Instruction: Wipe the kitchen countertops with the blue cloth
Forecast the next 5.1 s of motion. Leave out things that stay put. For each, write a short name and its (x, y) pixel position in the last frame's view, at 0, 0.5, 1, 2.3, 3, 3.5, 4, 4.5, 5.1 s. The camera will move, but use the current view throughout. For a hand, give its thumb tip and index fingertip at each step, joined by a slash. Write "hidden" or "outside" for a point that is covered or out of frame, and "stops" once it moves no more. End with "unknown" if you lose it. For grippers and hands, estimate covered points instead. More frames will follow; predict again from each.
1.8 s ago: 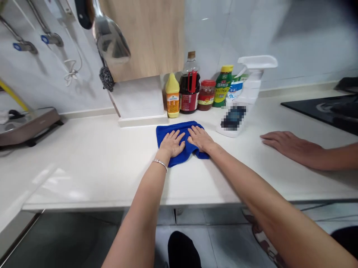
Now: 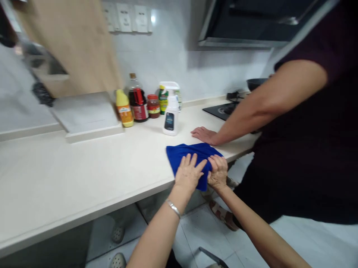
blue cloth: (195, 162) (155, 181) (63, 221) outside outside hidden hidden hidden hidden
left hand: (203, 174)/(206, 161) (155, 198)/(156, 179) (61, 240)/(60, 212) outside outside unknown
right hand: (209, 172)/(209, 158) (172, 188)/(164, 177) (78, 229)/(71, 213) outside outside unknown

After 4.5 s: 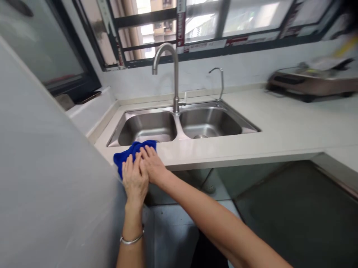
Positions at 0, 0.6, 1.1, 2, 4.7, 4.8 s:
blue cloth: (134, 156) (156, 157) (235, 150) (271, 149) outside outside
left hand: (143, 163)/(141, 154) (154, 152)/(150, 145) (165, 145)/(161, 140) (168, 147)/(161, 139) (189, 151)/(185, 140) (205, 154)/(201, 140)
right hand: (139, 169)/(137, 155) (160, 171)/(159, 146) (249, 158)/(251, 138) (260, 163)/(258, 139) outside outside

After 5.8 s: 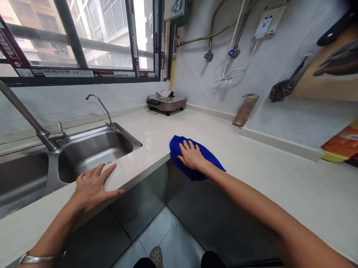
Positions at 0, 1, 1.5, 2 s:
blue cloth: (194, 157) outside outside (252, 194)
right hand: (179, 156)/(180, 144) outside outside (232, 190)/(234, 172)

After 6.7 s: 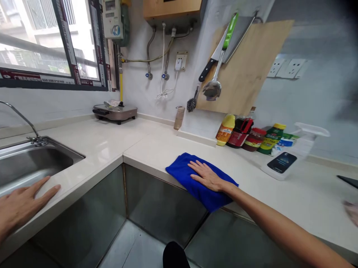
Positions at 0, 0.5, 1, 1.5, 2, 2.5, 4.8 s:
blue cloth: (201, 179) (233, 167) (230, 166) (173, 159) (121, 161) (50, 206) (89, 175)
right hand: (191, 177)/(187, 165) (222, 160)/(226, 156) (216, 159)/(222, 156) (160, 154)/(166, 150) (104, 160)/(109, 153) (24, 228)/(16, 212) (150, 176)/(142, 164)

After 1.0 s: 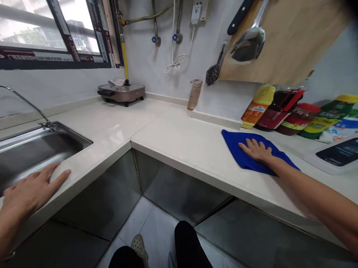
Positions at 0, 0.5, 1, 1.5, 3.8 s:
blue cloth: (256, 152) (186, 144) (129, 145) (60, 192) (98, 160)
left hand: (63, 169)/(54, 163) (66, 175)/(59, 167) (65, 172)/(57, 165) (46, 189)/(63, 173) (106, 144)/(90, 143)
right hand: (239, 144)/(246, 140) (171, 138)/(177, 134) (111, 145)/(116, 137) (41, 210)/(33, 195) (159, 162)/(151, 150)

